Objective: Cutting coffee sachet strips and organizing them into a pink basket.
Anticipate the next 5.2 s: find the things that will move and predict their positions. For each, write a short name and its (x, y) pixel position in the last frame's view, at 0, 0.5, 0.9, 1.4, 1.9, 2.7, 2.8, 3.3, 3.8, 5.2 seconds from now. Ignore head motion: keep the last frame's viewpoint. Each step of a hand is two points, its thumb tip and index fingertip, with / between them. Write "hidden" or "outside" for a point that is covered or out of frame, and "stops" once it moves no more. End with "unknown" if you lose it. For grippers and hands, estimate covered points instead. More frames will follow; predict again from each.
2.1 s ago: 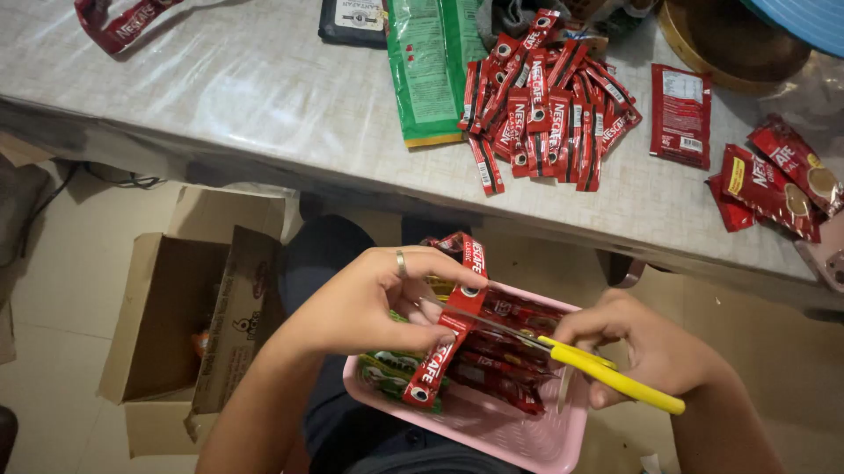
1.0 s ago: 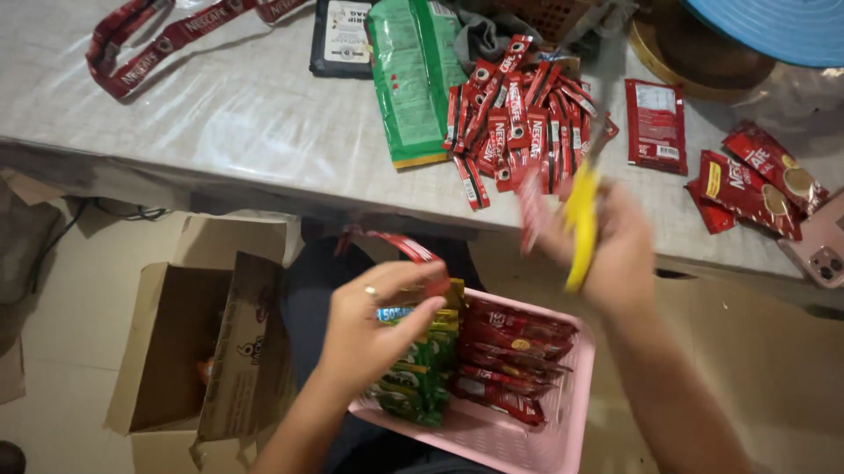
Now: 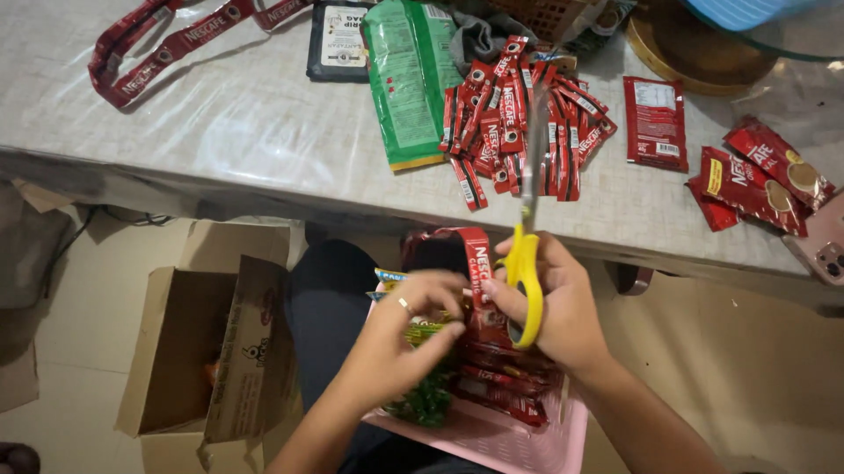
yellow-handled scissors: (525, 244) (528, 326) (571, 381) (552, 390) (562, 355) (599, 87) (611, 87) (542, 254) (524, 283) (582, 384)
short red Nescafe sachet strip: (472, 263) (428, 265) (436, 272) (467, 289) (432, 266) (467, 284) (464, 283) (491, 285) (477, 275) (486, 273)
single red Nescafe sachet: hidden (441, 356) (400, 406) (421, 421) (421, 387) (544, 115) (549, 113) (547, 125) stops
single red Nescafe sachet: hidden hidden hidden hidden hidden hidden hidden hidden (471, 357) (447, 381)
left hand: (457, 329)/(452, 311) (441, 314)/(444, 259) (433, 362)/(457, 297) (449, 384)/(483, 325) (441, 347)/(452, 265) (464, 342)/(475, 333) (460, 345)/(471, 335) (481, 367)/(485, 367) (470, 312)/(474, 270) (460, 361)/(482, 292)
right hand: (490, 290)/(501, 255) (532, 376)/(505, 318) (607, 455)/(569, 391) (588, 458)/(550, 406) (553, 418)/(538, 346) (563, 111)/(596, 93) (575, 112)/(606, 96) (503, 305)/(510, 275) (486, 338)/(501, 299) (610, 451)/(589, 402)

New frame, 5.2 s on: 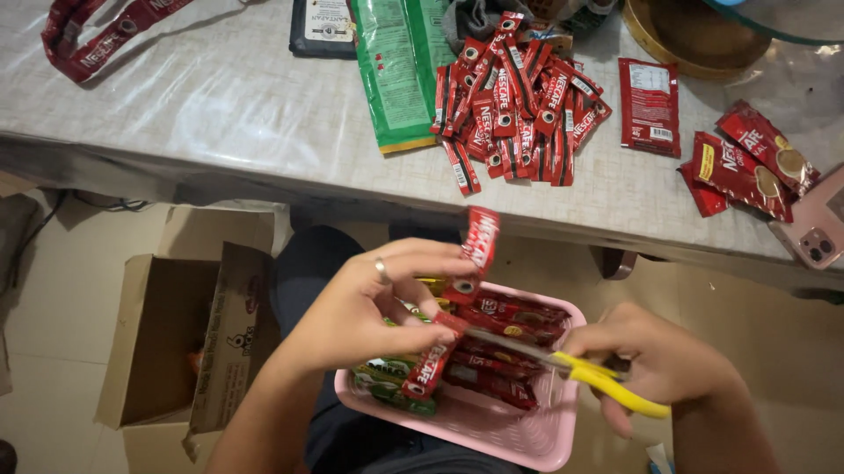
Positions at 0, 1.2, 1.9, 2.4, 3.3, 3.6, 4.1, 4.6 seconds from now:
yellow-handled scissors: (567, 362) (579, 54) (572, 345) (553, 352) (549, 350) (549, 351) (619, 305) (645, 151)
short red Nescafe sachet strip: (475, 250) (384, 239) (425, 253) (466, 277) (464, 281) (466, 282) (439, 265) (404, 324)
single red Nescafe sachet: (433, 358) hidden (551, 97) stops
left hand: (446, 339)/(470, 270) (427, 297)/(411, 248) (428, 315)/(432, 256) (445, 355)/(469, 284) (445, 355)/(469, 283) (446, 357)/(471, 287) (425, 341)/(441, 268) (389, 317)/(388, 283)
right hand: (592, 426)/(573, 379) (549, 93)/(595, 56) (572, 388)/(555, 347) (569, 416)/(554, 374) (571, 407)/(553, 369) (566, 403)/(551, 375) (613, 338)/(601, 307) (648, 176)/(666, 157)

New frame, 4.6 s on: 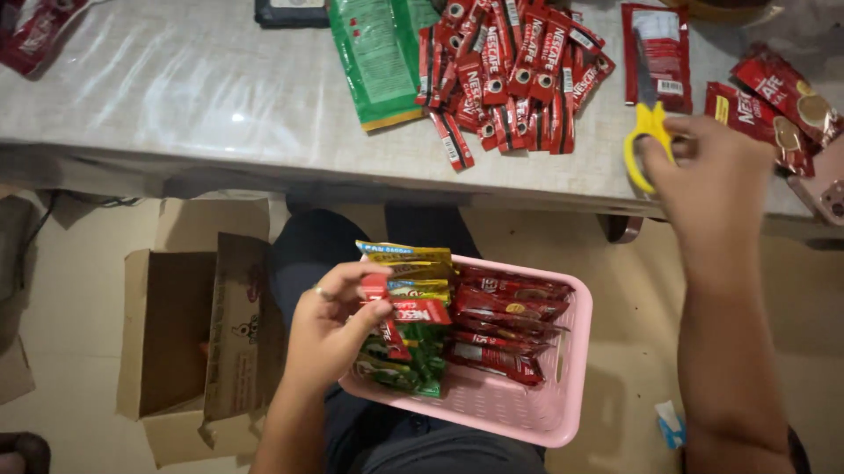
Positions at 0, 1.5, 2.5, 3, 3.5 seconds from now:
yellow-handled scissors: (649, 118) (639, 155) stops
short red Nescafe sachet strip: (402, 313) (502, 362) (485, 348) (476, 345) (478, 348)
left hand: (387, 307)/(384, 272) (451, 374)/(432, 295) (409, 355)/(415, 344) (435, 391)/(451, 379) (412, 384)/(425, 371)
right hand: (653, 145)/(672, 124) (537, 381)/(513, 346) (526, 380)/(514, 366) (507, 353)/(497, 344) (517, 373)/(502, 360)

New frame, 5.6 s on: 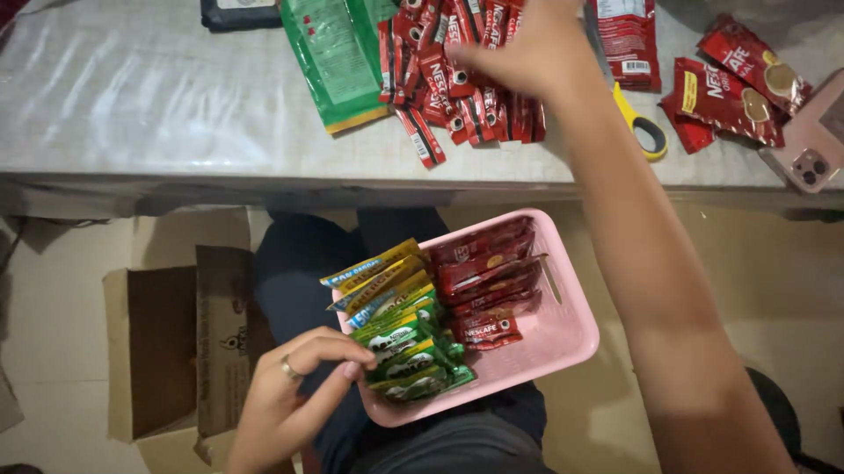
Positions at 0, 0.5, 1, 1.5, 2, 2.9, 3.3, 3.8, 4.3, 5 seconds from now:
bunch of red Nescafe sachets: (488, 66) (532, 38) (521, 56) (498, 92) (439, 32) (408, 66) (418, 67) (442, 52) outside outside
left hand: (353, 367)/(363, 358) (352, 354)/(361, 344) (392, 253)/(373, 195) (392, 121)/(395, 66) (486, 66)/outside (417, 64)/(409, 10) (429, 59)/outside (468, 83)/outside outside outside
right hand: (463, 58)/outside outside/(541, 7) unknown

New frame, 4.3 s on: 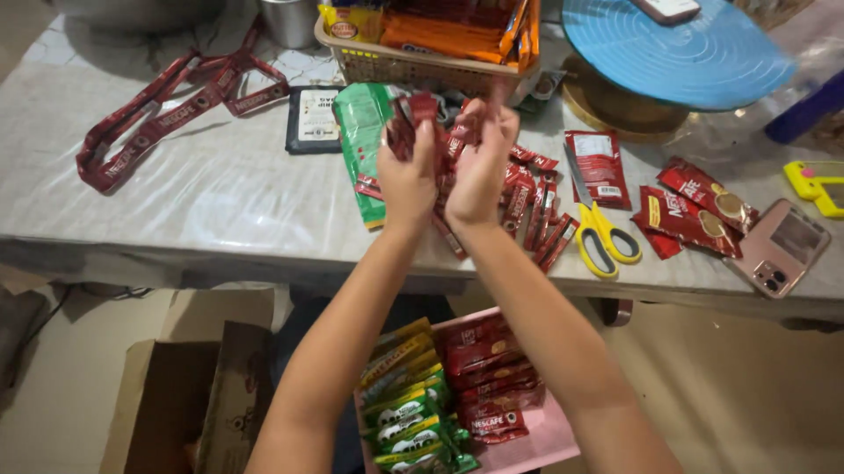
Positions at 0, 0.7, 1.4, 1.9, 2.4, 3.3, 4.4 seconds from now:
bunch of red Nescafe sachets: (415, 132) (414, 124) (456, 186) (448, 185) (541, 281) (486, 374) (474, 394)
left hand: (426, 123)/(427, 119) (442, 111)/(433, 101) (478, 207)/(483, 172) (476, 173)/(470, 174) (548, 346)/(504, 250) (350, 397)/(329, 335) (336, 395)/(335, 378)
right hand: (500, 120)/(483, 119) (494, 141)/(514, 106) (443, 262)/(442, 153) (447, 274)/(485, 186) (494, 329)/(492, 267) (498, 393)/(483, 359) (479, 394)/(479, 399)

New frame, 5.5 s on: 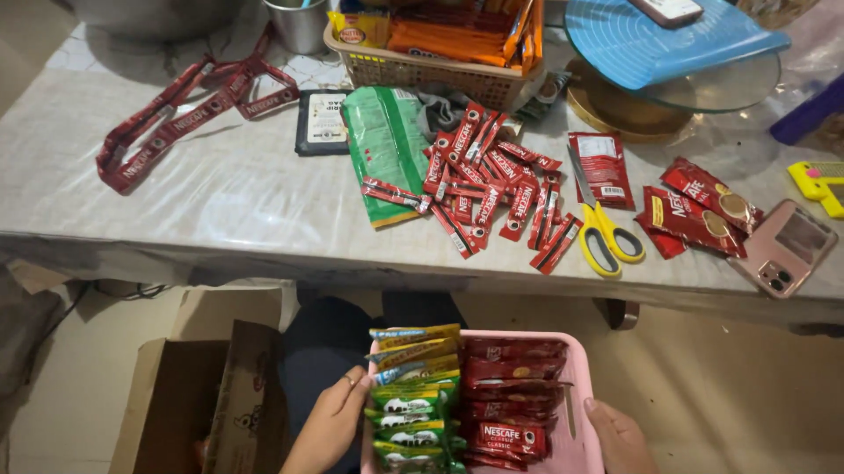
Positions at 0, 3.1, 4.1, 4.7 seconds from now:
long red Nescafe sachet strip: (191, 116) (361, 439) (395, 370) (410, 360)
left hand: (367, 381)/(374, 387) (336, 463)/(348, 438) (373, 396)/(348, 349) (328, 435)/(329, 425)
right hand: (591, 403)/(570, 401) (525, 399)/(528, 358) (445, 392)/(430, 370) (545, 343)/(543, 312)

